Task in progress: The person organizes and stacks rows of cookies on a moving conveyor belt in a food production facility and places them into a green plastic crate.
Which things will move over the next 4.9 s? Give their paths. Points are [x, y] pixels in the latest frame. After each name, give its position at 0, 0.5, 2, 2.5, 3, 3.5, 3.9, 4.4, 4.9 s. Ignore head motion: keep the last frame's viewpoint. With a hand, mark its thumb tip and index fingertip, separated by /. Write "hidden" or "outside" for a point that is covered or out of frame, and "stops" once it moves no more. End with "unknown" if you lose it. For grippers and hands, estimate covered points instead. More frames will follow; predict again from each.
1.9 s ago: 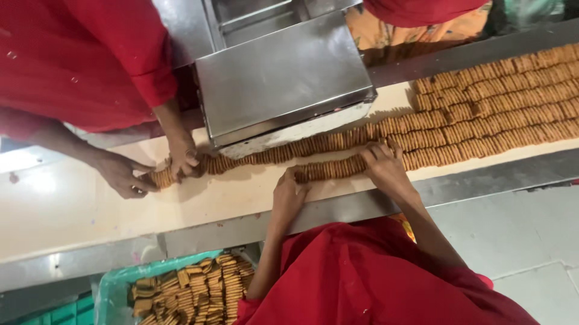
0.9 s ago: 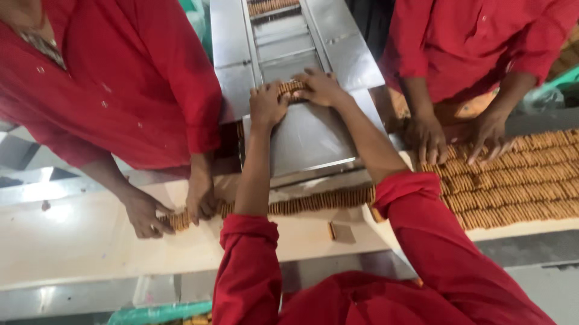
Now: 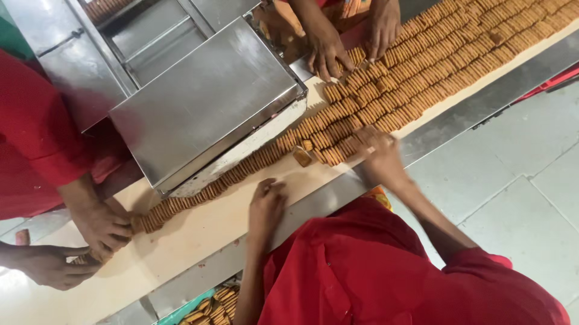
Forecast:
stack of cookies: [346, 149] [323, 190] [96, 87] [96, 87] hidden hidden hidden hidden hidden
stack of cookies: hidden hidden hidden [305, 152] [300, 156] [305, 166] [289, 184] [241, 123] [187, 63]
left hand: [284, 197]/[283, 184] [313, 196]/[300, 174] [109, 82]/[89, 61] [244, 201]/[251, 194] [280, 177]/[266, 169] [283, 179]/[274, 169] [279, 210]/[261, 188] [245, 145]/[213, 119] [177, 76]/[150, 63]
right hand: [357, 157]/[352, 140] [364, 159]/[349, 153] [211, 37]/[208, 19] [322, 152]/[319, 123] [328, 154]/[322, 121] [334, 160]/[319, 135] [311, 182]/[294, 161] [254, 134]/[235, 106] [176, 7]/outside

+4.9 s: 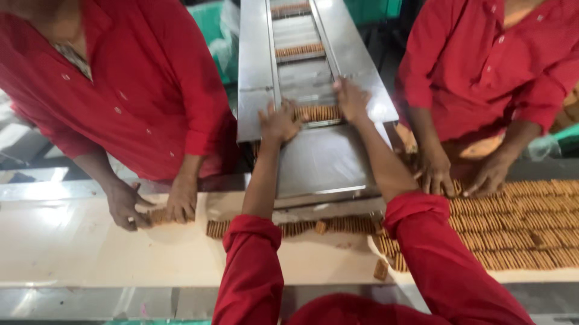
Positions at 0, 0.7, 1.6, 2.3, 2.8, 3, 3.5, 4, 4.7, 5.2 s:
stack of cookies: hidden [397, 238] [361, 246] [315, 137] [312, 96] hidden hidden hidden hidden hidden
stack of cookies: hidden hidden hidden hidden hidden [358, 212] [357, 219] [344, 239] [338, 168] [313, 106]
left hand: [305, 118]/[291, 101] [345, 259]/[338, 236] [342, 262]/[337, 228] [312, 148]/[308, 125] [297, 114]/[284, 95] [293, 144]/[285, 125] [336, 240]/[326, 212] [336, 253]/[333, 217] [334, 177]/[329, 156] [309, 113]/[298, 90]
right hand: [334, 78]/[338, 75] [381, 237]/[380, 210] [388, 255]/[382, 234] [323, 147]/[324, 124] [342, 100]/[346, 96] [349, 154]/[353, 142] [384, 229]/[386, 208] [351, 259]/[350, 224] [346, 182]/[342, 157] [321, 108]/[316, 88]

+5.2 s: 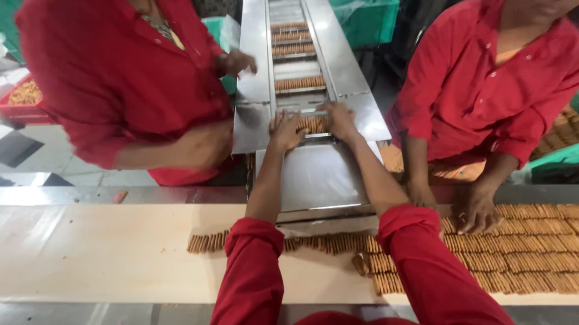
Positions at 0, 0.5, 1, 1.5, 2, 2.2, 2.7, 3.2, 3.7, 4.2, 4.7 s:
stack of cookies: hidden hidden [405, 240] [368, 264] [351, 179] [324, 144] [325, 107] [325, 107] hidden hidden hidden
stack of cookies: hidden hidden hidden hidden hidden hidden hidden [346, 243] [337, 266] [334, 170] [315, 121]
left hand: [308, 131]/[299, 109] [307, 135]/[297, 118] [344, 275]/[346, 254] [340, 294]/[338, 258] [328, 206]/[322, 178] [307, 158]/[301, 135] [294, 151]/[287, 132] [319, 276]/[308, 244] [317, 279]/[311, 249] [317, 182]/[314, 160] [306, 129]/[296, 107]
right hand: [320, 127]/[317, 107] [325, 149]/[326, 131] [418, 270]/[422, 241] [381, 299]/[380, 267] [352, 200]/[350, 172] [325, 156]/[322, 134] [339, 150]/[342, 135] [372, 265]/[366, 243] [352, 265]/[342, 248] [332, 186]/[334, 162] [319, 132]/[322, 106]

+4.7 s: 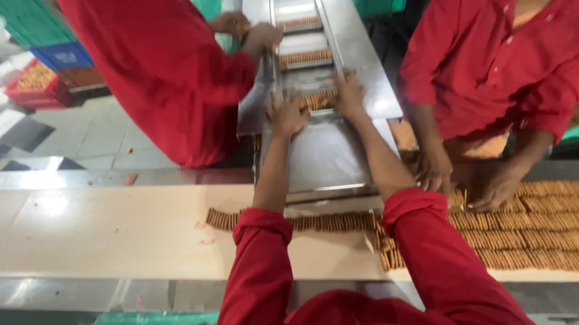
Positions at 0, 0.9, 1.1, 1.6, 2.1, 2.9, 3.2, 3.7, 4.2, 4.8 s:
stack of cookies: [317, 100] [314, 49] hidden hidden hidden hidden hidden hidden hidden hidden
stack of cookies: hidden [402, 232] [422, 235] [379, 250] [357, 148] [316, 74] [316, 74] hidden hidden hidden
stack of cookies: hidden hidden hidden hidden hidden hidden hidden [354, 218] [338, 230] [317, 99]
left hand: [308, 109]/[296, 85] [357, 247]/[354, 216] [375, 259]/[374, 235] [347, 263]/[347, 238] [337, 160]/[334, 135] [303, 109]/[293, 95] [330, 210]/[330, 192] [320, 228]/[320, 206] [325, 242]/[323, 217] [309, 108]/[300, 86]
right hand: [322, 112]/[324, 83] [402, 252]/[409, 227] [432, 247]/[431, 220] [352, 265]/[357, 240] [346, 163]/[346, 135] [331, 107]/[338, 94] [354, 195]/[354, 171] [384, 228]/[375, 211] [335, 242]/[338, 218] [317, 114]/[316, 90]

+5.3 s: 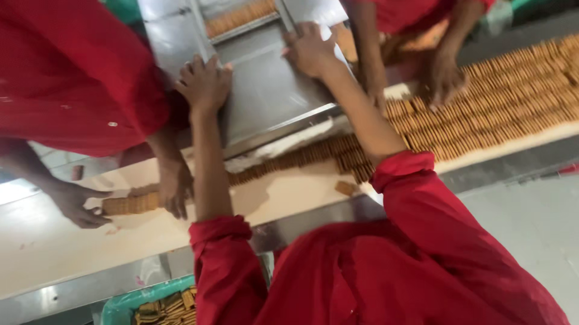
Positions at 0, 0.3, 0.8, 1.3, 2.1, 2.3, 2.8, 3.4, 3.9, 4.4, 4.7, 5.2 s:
stack of cookies: hidden [382, 167] [375, 166] [323, 178] [212, 32] [212, 32] [212, 32] hidden hidden hidden hidden hidden
stack of cookies: hidden hidden hidden hidden hidden hidden [339, 164] [313, 172] [244, 40] [244, 22] [244, 22] hidden
stack of cookies: hidden hidden hidden hidden hidden hidden hidden hidden hidden hidden [386, 164] [360, 184]
left hand: [229, 70]/[214, 59] [302, 184]/[294, 164] [351, 196]/[350, 173] [319, 185]/[310, 165] [237, 71]/[226, 52] [261, 106]/[253, 80] [315, 192]/[314, 174] [306, 184]/[297, 161] [247, 54]/[230, 28] [255, 91]/[242, 71] [311, 182]/[304, 159] [345, 203]/[334, 171]
right hand: [284, 50]/[287, 30] [370, 132]/[372, 103] [406, 166]/[400, 146] [331, 186]/[326, 163] [297, 46]/[295, 28] [311, 77]/[305, 58] [366, 171]/[366, 148] [315, 182]/[315, 157] [256, 54]/[248, 23] [302, 92]/[300, 71] [395, 148]/[392, 133] [387, 184]/[378, 167]

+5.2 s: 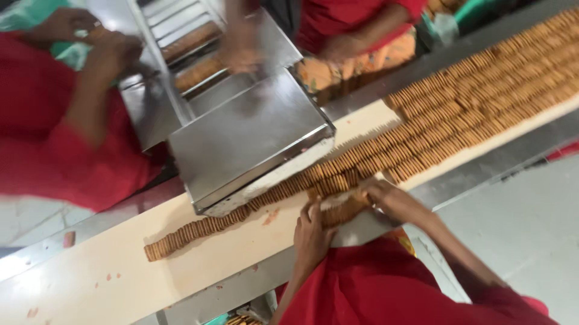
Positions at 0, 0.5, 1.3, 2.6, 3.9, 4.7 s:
stack of cookies: [344, 210] [269, 158] [199, 66] hidden hidden hidden
stack of cookies: hidden hidden [318, 185] [302, 213] hidden hidden
stack of cookies: hidden hidden hidden hidden [359, 180] [318, 200]
left hand: [335, 231]/[318, 200] [275, 170]/[256, 149] [243, 158]/[233, 140] [303, 226]/[290, 204] [338, 207]/[328, 189] [315, 211]/[303, 189]
right hand: [372, 204]/[361, 189] [287, 167]/[273, 139] [286, 132]/[281, 118] [311, 219]/[298, 198] [360, 158]/[351, 141] [326, 210]/[316, 186]

